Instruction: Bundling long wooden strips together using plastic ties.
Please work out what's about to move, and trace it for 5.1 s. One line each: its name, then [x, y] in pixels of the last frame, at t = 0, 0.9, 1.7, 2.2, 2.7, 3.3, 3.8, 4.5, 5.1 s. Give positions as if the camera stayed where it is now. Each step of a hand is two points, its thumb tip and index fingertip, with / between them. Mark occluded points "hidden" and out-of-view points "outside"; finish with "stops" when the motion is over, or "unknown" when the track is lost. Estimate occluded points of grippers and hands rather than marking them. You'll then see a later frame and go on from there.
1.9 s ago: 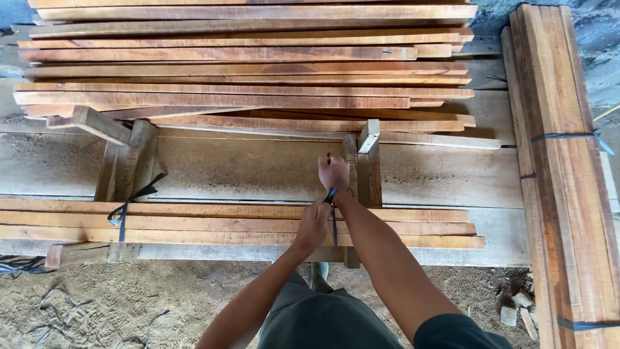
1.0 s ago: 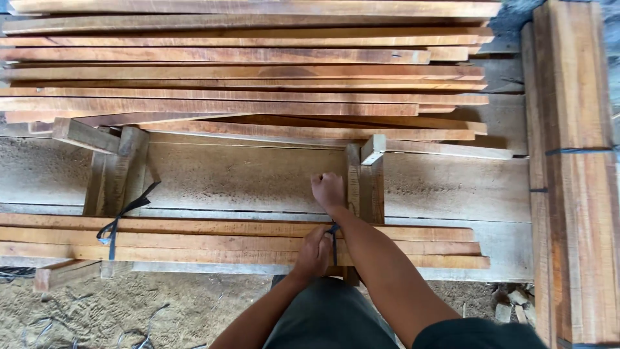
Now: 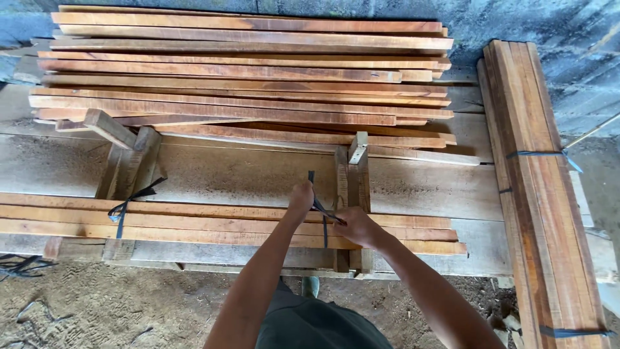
left hand: [309, 184]/[314, 195] [319, 196]/[319, 210] [328, 202]/[329, 204] [328, 206]/[324, 201] [326, 207]/[327, 202] [326, 206]/[323, 204] [324, 214]/[317, 206] [323, 209]/[311, 211] [323, 207]/[314, 207]
right hand: [329, 221]/[338, 230] [333, 230]/[324, 218] [353, 207]/[349, 209] [326, 182]/[323, 193] [320, 184]/[321, 169] [330, 212]/[327, 200] [332, 212]/[327, 204] [332, 207]/[330, 205] [329, 209]/[325, 209]

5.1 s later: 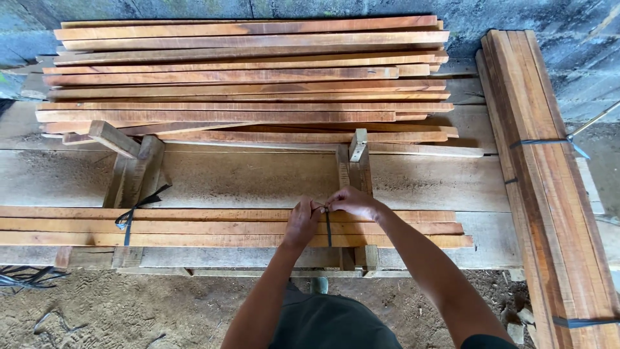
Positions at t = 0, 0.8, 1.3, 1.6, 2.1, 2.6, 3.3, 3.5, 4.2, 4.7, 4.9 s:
black plastic tie: [326, 210] [326, 209] [327, 210] [327, 211] [327, 212] [325, 215] [327, 215] [327, 216] [320, 214] [314, 213] [313, 212]
left hand: [324, 209]/[314, 209] [327, 213]/[321, 212] [323, 211]/[321, 214] [323, 218]/[320, 224] [325, 209]/[321, 220] [322, 214]/[319, 223] [320, 212]/[318, 225] [320, 215]/[319, 229] [231, 232]/[231, 211] [177, 244]/[166, 210] [178, 244]/[167, 210]
right hand: [330, 211]/[325, 211] [325, 205]/[329, 212] [333, 208]/[331, 205] [331, 204]/[332, 203] [331, 200]/[332, 197] [322, 186]/[317, 179] [325, 187]/[315, 175] [329, 187]/[331, 192] [318, 202]/[324, 195] [294, 249]/[309, 217] [295, 247]/[309, 217]

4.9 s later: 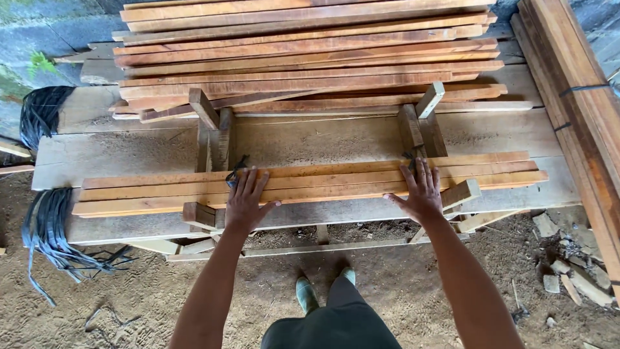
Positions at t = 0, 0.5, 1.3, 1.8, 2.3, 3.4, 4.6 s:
tied bundle of long wooden strips: [316, 184] [315, 181] [311, 157] [310, 156] [314, 157] [310, 157] [320, 157]
black plastic tie: [410, 158] [415, 153] hidden hidden [419, 144] [417, 142] hidden
left hand: [279, 203]/[267, 173] [277, 192]/[270, 166] [273, 159]/[258, 139] [273, 157]/[257, 137] [271, 158]/[259, 148] [279, 144]/[267, 161] [274, 142]/[270, 157]
right hand: [388, 196]/[401, 165] [393, 184]/[400, 160] [389, 150]/[402, 131] [387, 147]/[399, 131] [367, 140]/[385, 133] [325, 136]/[349, 155] [393, 131]/[399, 137]

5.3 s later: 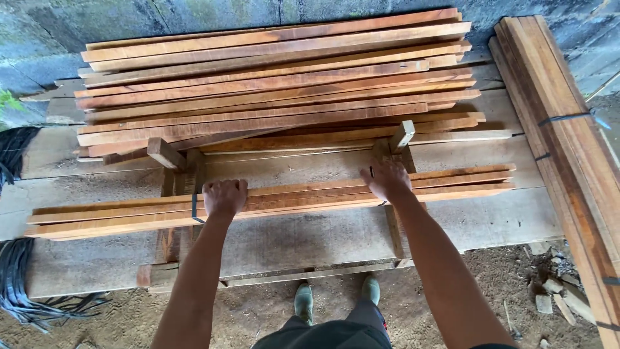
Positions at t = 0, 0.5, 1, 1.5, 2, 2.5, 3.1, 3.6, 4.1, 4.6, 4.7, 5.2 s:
tied bundle of long wooden strips: [289, 199] [280, 202] [281, 198] [281, 199] [279, 197] [280, 198] [276, 200] [280, 197] [292, 197] [294, 195] [294, 195] [301, 193]
black plastic tie: [384, 203] [381, 193] [379, 184] [377, 184] [376, 182] [377, 183] [377, 184] [388, 180] [399, 183] stops
left hand: [240, 183]/[238, 196] [370, 211]/[360, 180] [358, 205]/[356, 177] [356, 205]/[352, 178] [355, 204]/[349, 177] [354, 206]/[349, 176] [359, 207]/[349, 177] [300, 211]/[296, 179] [259, 218]/[248, 188] [258, 215]/[249, 187] [259, 215]/[250, 187] [263, 214]/[256, 185]
right hand: [358, 170]/[370, 166] [360, 174]/[359, 160] [445, 193]/[445, 162] [462, 187]/[473, 165] [472, 191]/[469, 164] [468, 192]/[467, 161] [378, 201]/[381, 176] [347, 208]/[349, 178] [340, 209]/[340, 179] [341, 210]/[341, 181] [337, 209]/[340, 179] [307, 210]/[314, 181]

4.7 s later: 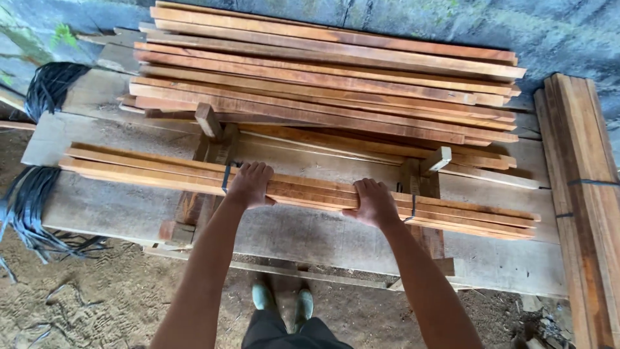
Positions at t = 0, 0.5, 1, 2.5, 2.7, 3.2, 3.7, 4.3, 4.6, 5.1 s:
tied bundle of long wooden strips: [308, 192] [315, 192] [313, 201] [304, 200] [291, 198] [305, 201] [299, 200] [314, 197] [312, 207] [299, 205]
black plastic tie: [414, 205] [415, 205] [398, 211] [372, 211] [354, 207] [367, 207] [360, 206] [385, 206] [391, 219] [390, 217]
left hand: [270, 204]/[268, 175] [275, 204]/[274, 174] [182, 197]/[182, 163] [127, 189]/[122, 157] [110, 183]/[90, 142] [82, 169]/[106, 163] [63, 161]/[89, 159] [78, 159]/[100, 162] [87, 155]/[92, 152] [148, 172]/[150, 165]
right hand: [346, 215]/[356, 187] [317, 210]/[330, 183] [248, 205]/[262, 179] [251, 204]/[260, 177] [243, 203]/[246, 168] [182, 201]/[193, 170] [177, 199]/[195, 170] [181, 195]/[196, 165] [185, 200]/[186, 167] [273, 220]/[272, 181]

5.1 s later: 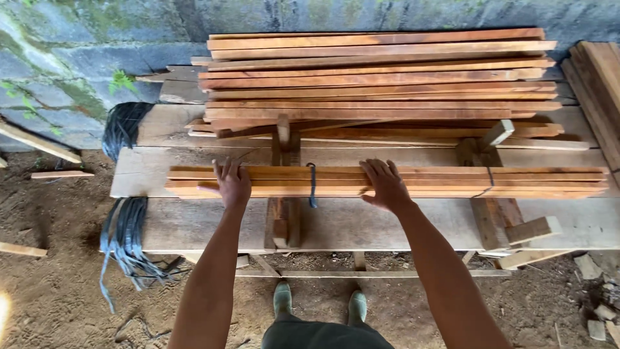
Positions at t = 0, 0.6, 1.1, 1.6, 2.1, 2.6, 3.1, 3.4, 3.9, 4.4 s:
tied bundle of long wooden strips: [389, 181] [385, 173] [383, 176] [380, 176] [376, 178] [380, 196] [390, 184] [384, 179] [387, 179] [382, 182]
black plastic tie: [490, 177] [496, 171] [493, 174] [493, 172] [495, 176] [500, 196] [497, 178] [487, 178] [489, 179] hidden
left hand: [242, 169]/[243, 163] [352, 186]/[333, 156] [334, 192]/[330, 163] [336, 191]/[333, 166] [335, 193]/[332, 166] [338, 210]/[333, 183] [348, 191]/[337, 165] [345, 178]/[329, 157] [379, 203]/[372, 162] [346, 202]/[332, 163]
right hand: [364, 199]/[361, 162] [424, 192]/[434, 158] [428, 193]/[429, 164] [428, 194]/[429, 168] [426, 197]/[431, 172] [433, 214]/[431, 189] [438, 190]/[439, 168] [430, 178]/[436, 160] [399, 190]/[399, 163] [439, 203]/[445, 167]

